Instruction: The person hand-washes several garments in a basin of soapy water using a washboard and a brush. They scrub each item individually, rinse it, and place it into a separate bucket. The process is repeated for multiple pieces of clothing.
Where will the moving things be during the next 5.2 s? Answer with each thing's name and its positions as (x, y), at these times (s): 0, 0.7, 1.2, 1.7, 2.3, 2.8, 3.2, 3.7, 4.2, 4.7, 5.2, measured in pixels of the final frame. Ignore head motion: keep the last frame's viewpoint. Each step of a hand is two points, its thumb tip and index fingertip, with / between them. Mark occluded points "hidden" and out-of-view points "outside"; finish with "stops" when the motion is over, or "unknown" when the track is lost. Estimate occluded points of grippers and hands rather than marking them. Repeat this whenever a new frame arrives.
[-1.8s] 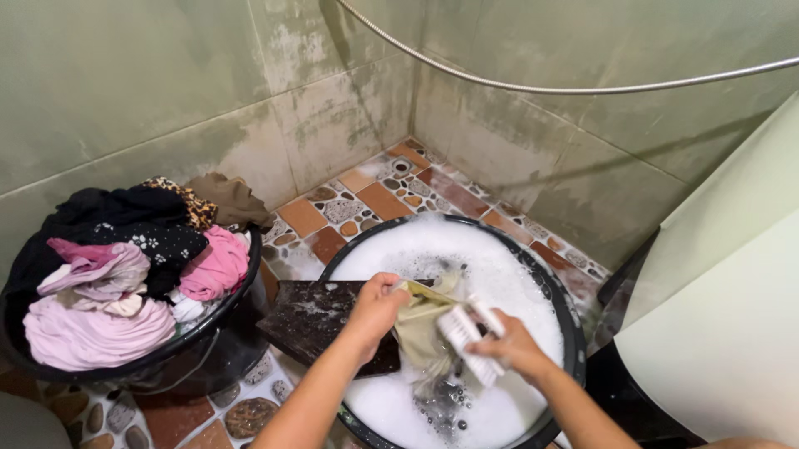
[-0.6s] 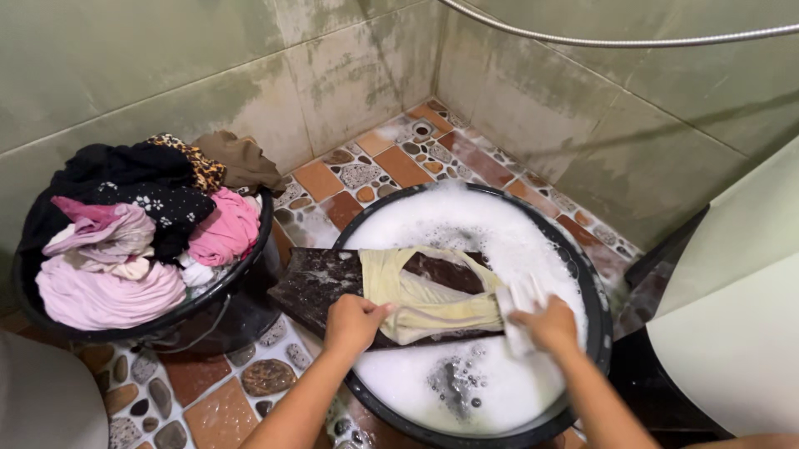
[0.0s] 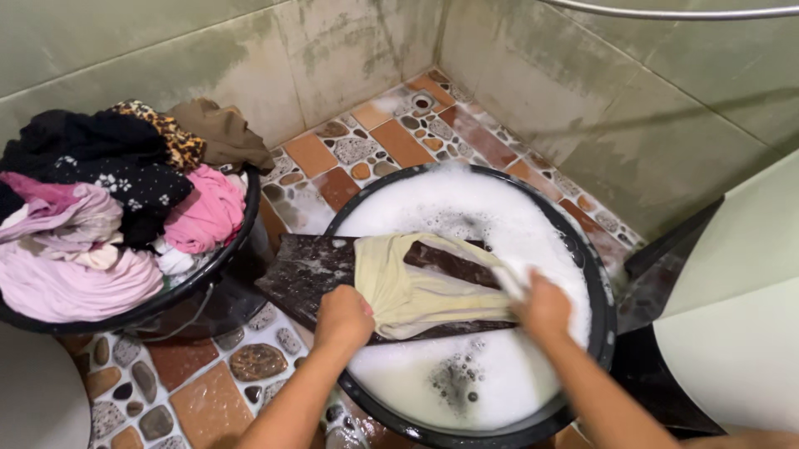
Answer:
pale yellow-green garment: (427, 289) (439, 294) (466, 279) (438, 291) (419, 288) (417, 296) (454, 284) (476, 272) (485, 273) (456, 279) (452, 281)
white scrub brush: (512, 282) (520, 272) (590, 271) (551, 226) (494, 267) (490, 265) (403, 277) (412, 283) (407, 296) (381, 270) (364, 276)
left hand: (365, 317)/(369, 317) (393, 303)/(366, 296) (386, 252)/(384, 242) (338, 292)/(356, 280) (349, 296)/(350, 289) (356, 307)/(349, 304) (359, 306)/(350, 302) (362, 308)/(352, 299) (364, 312)/(349, 297) (364, 309)/(348, 296) (363, 311)/(348, 304)
right hand: (509, 307)/(527, 284) (507, 276)/(532, 262) (579, 272)/(590, 265) (530, 236)/(558, 222) (496, 281)/(509, 263) (483, 283)/(500, 266) (414, 304)/(426, 278) (424, 306)/(422, 277) (429, 312)/(419, 292) (394, 290)/(408, 264) (384, 301)/(393, 269)

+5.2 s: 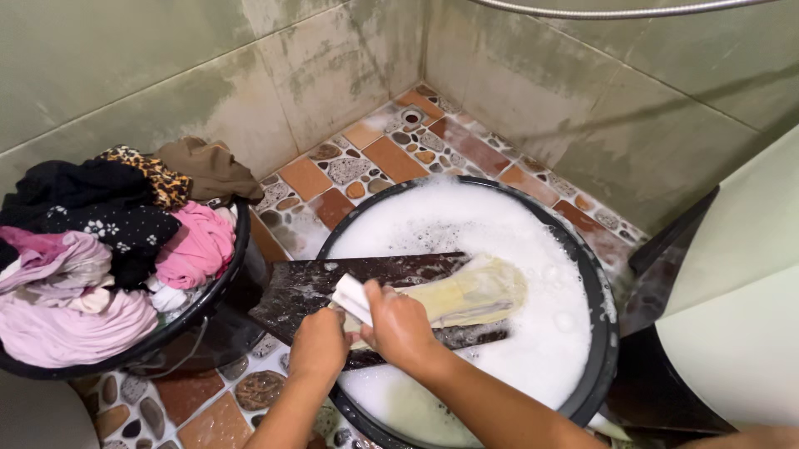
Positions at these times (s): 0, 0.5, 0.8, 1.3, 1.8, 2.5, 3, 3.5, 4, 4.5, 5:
pale yellow-green garment: (443, 299) (448, 301) (417, 312) (417, 313) (412, 310) (417, 304) (426, 312) (422, 314) (455, 299) (452, 302) (447, 301)
white scrub brush: (356, 301) (375, 292) (487, 266) (491, 280) (478, 275) (495, 267) (533, 307) (449, 279) (398, 298) (370, 314) (364, 317)
left hand: (356, 337)/(341, 331) (355, 336)/(341, 328) (354, 338)/(341, 330) (352, 332)/(339, 327) (352, 332)/(339, 324) (343, 300)/(346, 279) (340, 328)/(349, 322) (359, 339)/(343, 337) stops
right hand: (378, 324)/(385, 291) (388, 317)/(402, 280) (491, 275)/(496, 243) (495, 295)/(494, 264) (497, 292)/(485, 258) (490, 275)/(495, 252) (520, 310)/(537, 289) (451, 300)/(471, 282) (416, 324)/(422, 299) (394, 337)/(397, 305) (388, 338)/(392, 309)

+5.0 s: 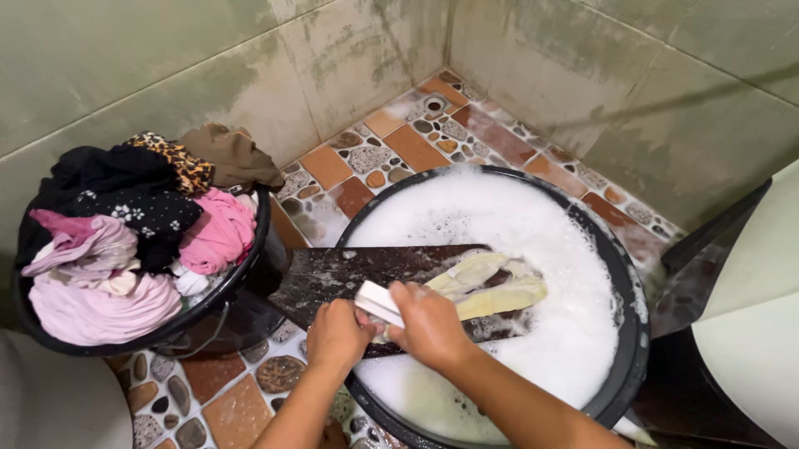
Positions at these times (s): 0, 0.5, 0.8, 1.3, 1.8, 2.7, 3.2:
pale yellow-green garment: (464, 291) (471, 287) (450, 300) (456, 299) (403, 283) (451, 281) (428, 264)
white scrub brush: (381, 304) (382, 288) (529, 266) (576, 302) stops
left hand: (379, 327)/(361, 329) (381, 327)/(363, 330) (376, 332)/(365, 317) (415, 306)/(419, 300) (392, 244)/(410, 247) (434, 250)/(437, 254) (392, 221)/(420, 235)
right hand: (405, 326)/(408, 298) (406, 311)/(413, 280) (527, 285)/(546, 253) (471, 312)/(477, 260) (390, 303)/(395, 300) (480, 240)/(499, 248) (454, 244)/(451, 232)

